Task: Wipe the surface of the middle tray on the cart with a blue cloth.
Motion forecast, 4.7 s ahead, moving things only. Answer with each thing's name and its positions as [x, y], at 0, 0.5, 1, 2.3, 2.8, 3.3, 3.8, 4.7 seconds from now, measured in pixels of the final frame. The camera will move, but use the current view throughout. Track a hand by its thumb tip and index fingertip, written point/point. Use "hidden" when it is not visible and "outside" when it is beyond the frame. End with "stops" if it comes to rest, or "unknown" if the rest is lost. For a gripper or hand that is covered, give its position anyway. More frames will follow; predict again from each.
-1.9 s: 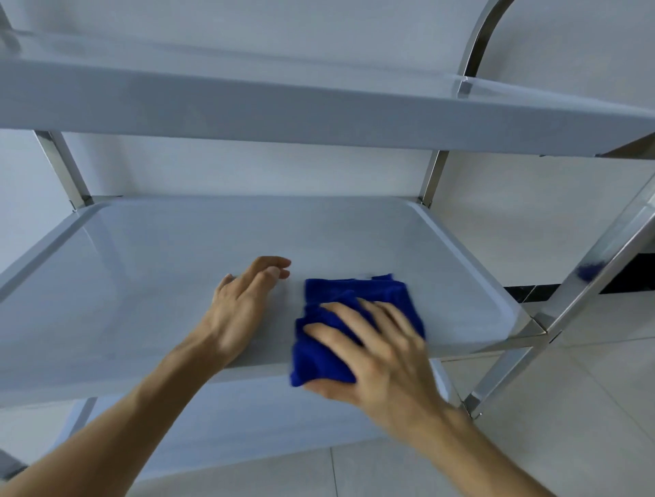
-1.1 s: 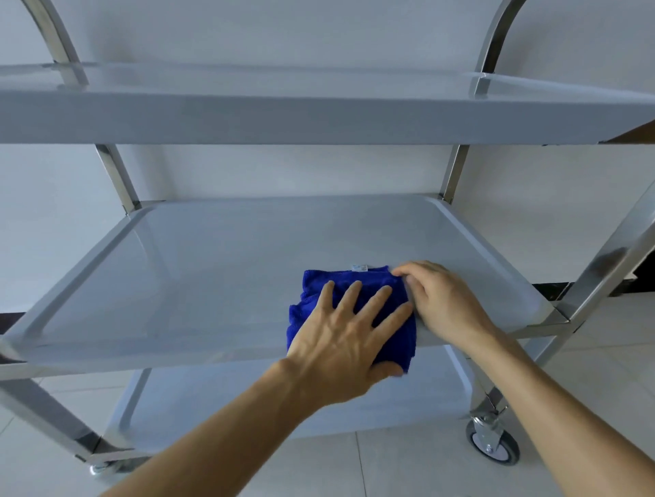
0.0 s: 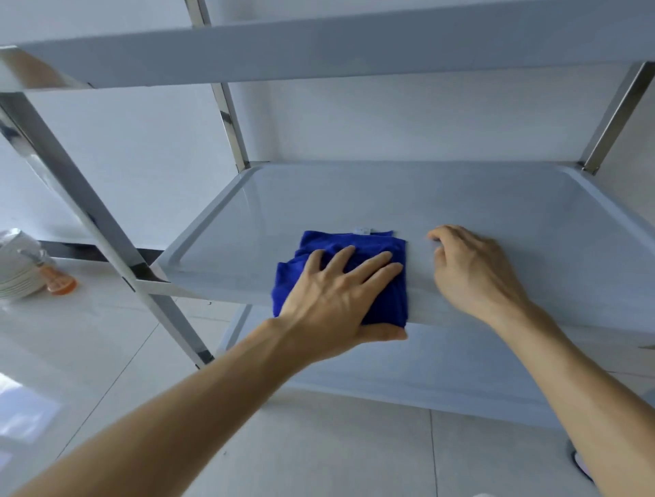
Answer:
blue cloth: [344, 279] [194, 266] [260, 239] [343, 256] [257, 200] [325, 217] [293, 178] [394, 228]
left hand: [401, 331]/[390, 267] [227, 301]/[238, 250] [306, 225]/[290, 209] [380, 258]/[391, 233] [293, 187]/[285, 185] [356, 217]/[363, 200] [323, 163]/[309, 165] [436, 233]/[442, 213]
right hand: [445, 251]/[434, 239] [442, 252]/[433, 243] [470, 247]/[469, 226] [484, 248]/[479, 230] [469, 250]/[470, 232] [477, 248]/[473, 235] [470, 247]/[478, 241] [477, 248]/[477, 227]

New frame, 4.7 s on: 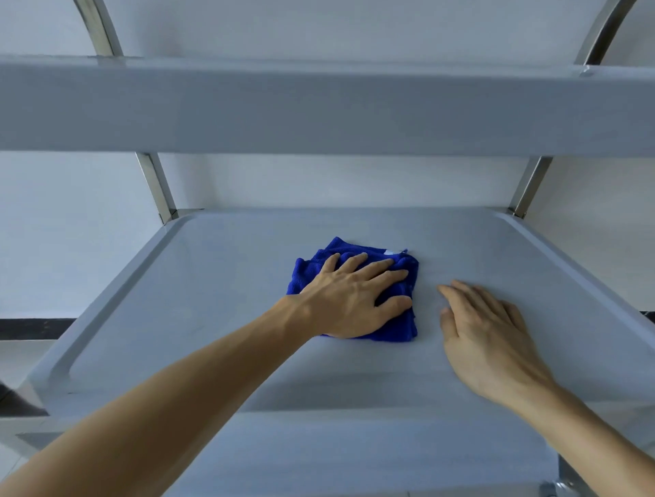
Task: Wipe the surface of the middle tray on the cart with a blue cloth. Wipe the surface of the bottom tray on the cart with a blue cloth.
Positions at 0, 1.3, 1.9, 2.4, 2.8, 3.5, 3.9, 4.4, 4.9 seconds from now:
blue cloth: [357, 289] [342, 398] [636, 410] outside outside outside outside outside outside
left hand: [406, 296]/[405, 269] [261, 342]/[295, 324] [464, 409]/[464, 383] [537, 440]/[531, 387] [580, 458]/[575, 385] [594, 461]/[563, 388] [570, 445]/[562, 385] [564, 443]/[562, 382] [576, 441]/[562, 378]
right hand: [448, 309]/[441, 283] [306, 452]/[292, 358] [610, 437]/[598, 373] outside outside outside outside outside outside

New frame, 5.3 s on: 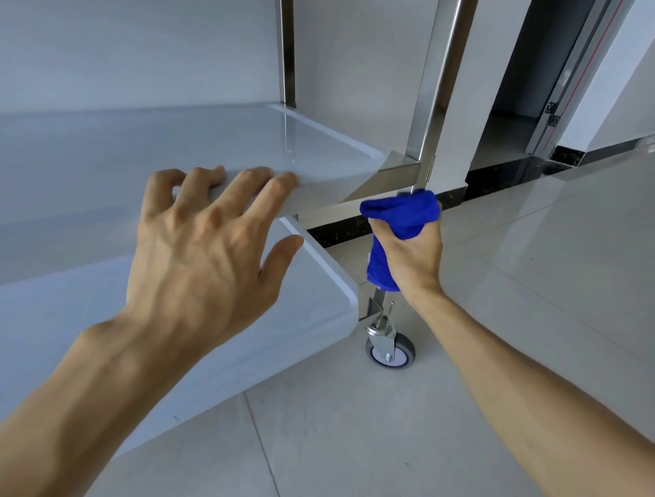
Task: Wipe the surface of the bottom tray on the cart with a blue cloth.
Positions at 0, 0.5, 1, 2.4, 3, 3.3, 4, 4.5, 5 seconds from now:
blue cloth: [399, 235] [385, 294] [377, 319] [328, 323] [231, 373] [242, 376] [18, 469] [209, 368] [108, 446]
left hand: [289, 225]/[271, 175] [286, 226]/[271, 172] [283, 241]/[274, 172] [122, 393]/[135, 365] [122, 389]/[134, 363] [221, 357]/[224, 332] [51, 485]/[62, 428] [249, 389]/[247, 347] [149, 461]/[158, 409]
right hand: [372, 221]/[400, 204] [363, 286]/[375, 281] [347, 303]/[373, 269] [293, 313]/[293, 295] [177, 343]/[174, 322] [301, 309]/[294, 297] [311, 315]/[294, 304] [312, 313]/[296, 301] [344, 320]/[323, 308]

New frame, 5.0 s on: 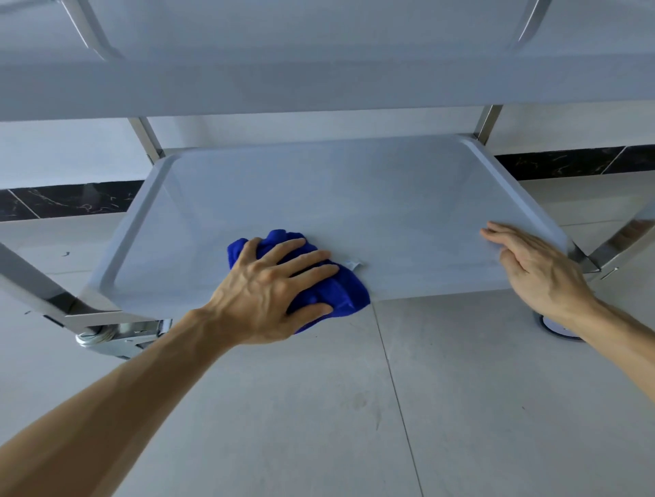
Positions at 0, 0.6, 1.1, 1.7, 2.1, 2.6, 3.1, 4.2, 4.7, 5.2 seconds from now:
blue cloth: [297, 280] [189, 282] [307, 286] [171, 313] [181, 340] outside outside [78, 352] [158, 301] [311, 260]
left hand: [326, 301]/[330, 268] [221, 278]/[225, 262] [356, 295]/[341, 272] [189, 359]/[200, 293] [191, 331]/[207, 302] outside outside [97, 318]/[57, 324] [197, 257]/[162, 273] [276, 238]/[264, 212]
right hand: [508, 249]/[483, 232] [310, 245]/[316, 219] [355, 253]/[348, 224] [368, 264]/[362, 233] [366, 264]/[362, 233] [233, 311]/[235, 270] [228, 308]/[241, 274] [232, 305]/[239, 268] [307, 219]/[309, 229] [379, 212]/[379, 202]

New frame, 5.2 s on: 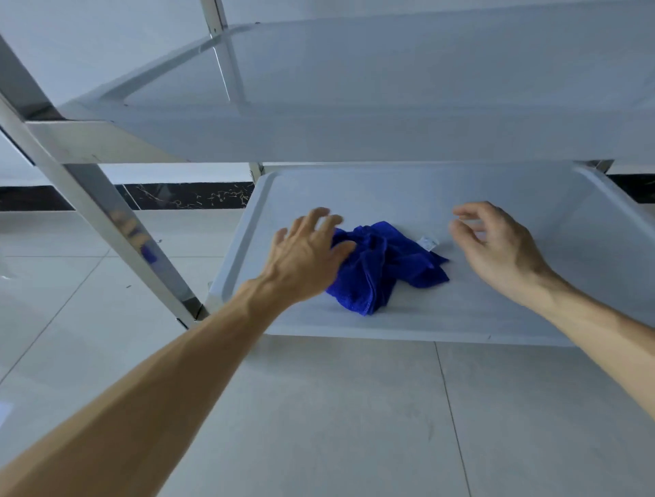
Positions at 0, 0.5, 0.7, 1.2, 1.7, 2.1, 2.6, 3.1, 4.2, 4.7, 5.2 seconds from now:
blue cloth: [381, 264] [383, 244] [419, 211] [333, 233] [285, 197] [297, 190] [468, 180] [391, 254] [590, 262] [451, 260] [601, 238]
left hand: [351, 241]/[340, 216] [260, 265]/[265, 259] [259, 264]/[263, 259] [258, 267]/[262, 262] [257, 266]/[262, 261] [259, 267]/[265, 260] [258, 265]/[266, 260] [262, 268]/[264, 262] [351, 264]/[353, 248] [346, 267]/[349, 249] [349, 268]/[350, 252]
right hand: [453, 224]/[452, 215] [337, 255]/[335, 226] [371, 203]/[377, 190] [307, 253]/[291, 236] [243, 207]/[236, 198] [260, 192]/[257, 182] [425, 173]/[431, 165] [360, 277]/[342, 252] [540, 257]/[528, 234] [413, 283]/[398, 255] [552, 218]/[550, 208]

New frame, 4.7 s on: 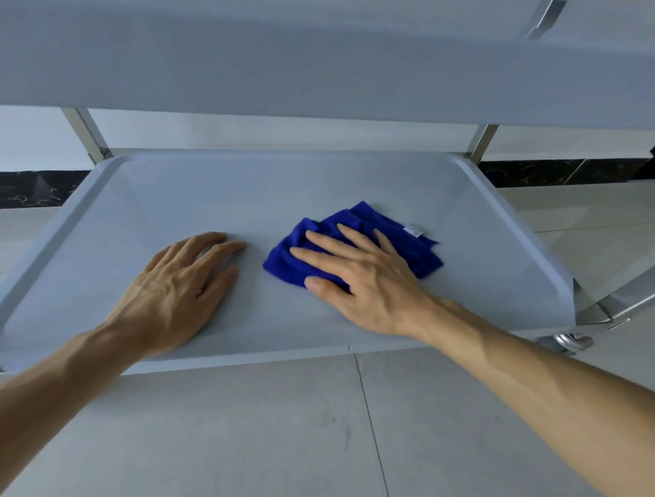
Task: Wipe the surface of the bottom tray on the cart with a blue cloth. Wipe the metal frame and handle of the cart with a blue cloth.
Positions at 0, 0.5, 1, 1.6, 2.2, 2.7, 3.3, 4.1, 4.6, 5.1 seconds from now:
blue cloth: [353, 249] [488, 218] [396, 232] [417, 175] [443, 188] [360, 184] [483, 263] outside outside hidden
left hand: [230, 268]/[240, 246] [234, 269]/[241, 248] [289, 238]/[285, 211] [294, 242]/[295, 221] [293, 244]/[293, 223] [289, 240]/[291, 222] [289, 236]/[293, 219] unknown
right hand: [311, 279]/[296, 248] [448, 200]/[446, 191] [369, 253]/[353, 225] [376, 159]/[377, 157] [408, 186]/[408, 170] [320, 193]/[316, 172] [457, 276]/[438, 255] outside unknown

